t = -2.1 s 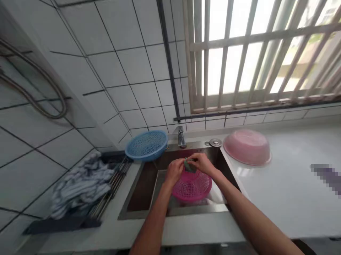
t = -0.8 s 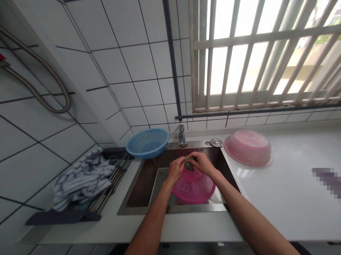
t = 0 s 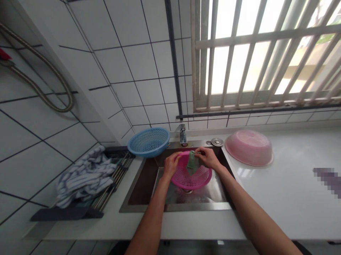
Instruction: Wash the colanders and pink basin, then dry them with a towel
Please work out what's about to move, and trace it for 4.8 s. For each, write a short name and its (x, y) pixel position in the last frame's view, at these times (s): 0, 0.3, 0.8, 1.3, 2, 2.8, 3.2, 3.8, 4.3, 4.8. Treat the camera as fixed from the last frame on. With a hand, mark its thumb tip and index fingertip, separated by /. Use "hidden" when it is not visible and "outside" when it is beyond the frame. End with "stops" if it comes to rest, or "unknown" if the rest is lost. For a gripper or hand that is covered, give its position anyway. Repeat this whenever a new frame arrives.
pink plastic colander: (191, 172) (193, 173) (193, 183) (192, 176) (192, 184) (193, 185) (193, 185) (190, 182) (187, 178) (189, 182)
left hand: (180, 156)/(183, 153) (185, 159)/(189, 157) (185, 159)/(188, 158) (182, 160)/(187, 156) (184, 163)/(189, 161) (184, 163)/(188, 162) (184, 163)/(188, 163) (182, 161)/(187, 159) (180, 160)/(184, 157) (183, 162)/(187, 161)
right hand: (196, 155)/(195, 154) (191, 159)/(189, 158) (192, 159)/(190, 158) (193, 157)/(191, 158) (190, 161)/(188, 160) stops

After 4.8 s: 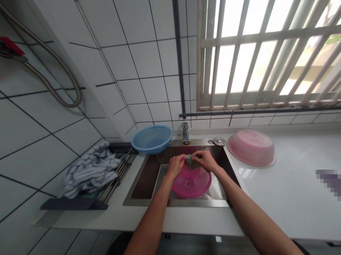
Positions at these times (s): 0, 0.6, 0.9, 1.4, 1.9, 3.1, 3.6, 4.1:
left hand: (185, 159)/(189, 158) (184, 158)/(185, 150) (182, 157)/(187, 155) (186, 159)/(189, 159) (187, 159)/(190, 159) (185, 157)/(188, 158) (186, 159)/(189, 158) (188, 160)/(190, 160)

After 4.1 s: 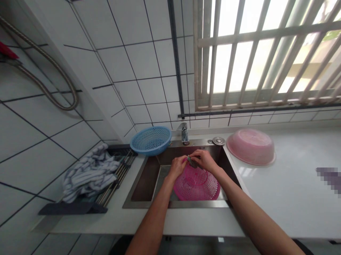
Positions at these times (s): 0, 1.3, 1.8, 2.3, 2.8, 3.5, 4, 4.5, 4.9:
pink plastic colander: (196, 183) (193, 183) (191, 180) (193, 172) (192, 173) (190, 175) (195, 172) (193, 177) (195, 181)
left hand: (187, 160)/(189, 161) (185, 162)/(189, 161) (184, 159)/(188, 158) (182, 158)/(182, 152) (185, 159)/(190, 155) (183, 156)/(186, 153) (183, 158)/(184, 149) (185, 160)/(190, 157) (185, 160)/(190, 158)

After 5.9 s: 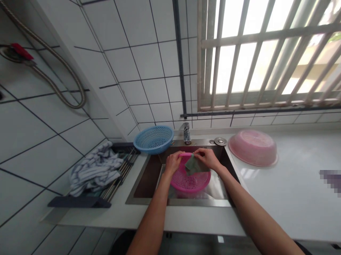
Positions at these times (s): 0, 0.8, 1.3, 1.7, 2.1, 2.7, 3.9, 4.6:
pink plastic colander: (190, 174) (191, 175) (190, 173) (190, 173) (191, 174) (194, 181) (192, 170) (195, 176)
green scouring cloth: (194, 164) (196, 166) (194, 164) (195, 163) (196, 164) (194, 164) (199, 157) (196, 164)
left hand: (183, 156)/(187, 153) (183, 156)/(187, 154) (183, 156)/(187, 154) (182, 155)/(186, 153) (184, 156)/(188, 154) (186, 158)/(189, 158) (180, 154)/(180, 147) (187, 157)/(191, 155)
right hand: (195, 156)/(193, 156) (195, 156)/(193, 156) (194, 156)/(192, 156) (195, 155)/(194, 155) (195, 156)/(193, 156) (194, 157)/(191, 157) (199, 152)/(199, 152) (195, 155)/(194, 155)

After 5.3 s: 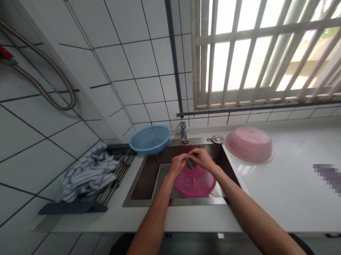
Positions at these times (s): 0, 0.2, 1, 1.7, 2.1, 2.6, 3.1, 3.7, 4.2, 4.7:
pink plastic colander: (194, 178) (190, 173) (190, 172) (190, 173) (189, 172) (194, 178) (193, 170) (189, 168) (189, 167) (189, 177)
green scouring cloth: (190, 163) (194, 164) (195, 163) (194, 163) (193, 162) (191, 161) (196, 155) (193, 163) (190, 161) (181, 185)
left hand: (185, 158)/(189, 156) (183, 156)/(186, 154) (182, 155)/(185, 153) (184, 156)/(187, 154) (183, 156)/(187, 153) (185, 157)/(189, 155) (179, 155)/(178, 146) (178, 158)/(185, 151) (178, 152)/(175, 145) (183, 154)/(183, 158)
right hand: (190, 156)/(189, 156) (192, 154)/(191, 154) (193, 154)/(192, 154) (193, 154)/(191, 155) (193, 154)/(192, 154) (191, 155)/(190, 156) (197, 151)/(195, 151) (192, 155)/(190, 155) (194, 150)/(193, 149) (179, 176)/(179, 174)

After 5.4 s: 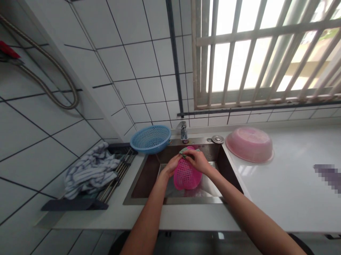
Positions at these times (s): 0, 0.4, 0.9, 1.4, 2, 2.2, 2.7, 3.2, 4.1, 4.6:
green scouring cloth: (185, 152) (184, 153) (187, 154) (190, 155) (181, 160) (183, 162) (182, 160) (184, 169) (193, 161) (183, 166)
left hand: (183, 153)/(187, 153) (182, 152)/(186, 158) (183, 152)/(184, 160) (182, 152)/(179, 160) (180, 153)/(179, 161) (180, 153)/(180, 160) (179, 151)/(180, 160) (178, 151)/(179, 160) stops
right hand: (187, 157)/(183, 153) (188, 160)/(182, 158) (192, 154)/(189, 154) (192, 155)/(191, 156) (184, 164)/(181, 164) (186, 161)/(183, 160) (184, 162)/(182, 161) (184, 164)/(181, 164) (193, 154)/(192, 153) (185, 163)/(183, 162)

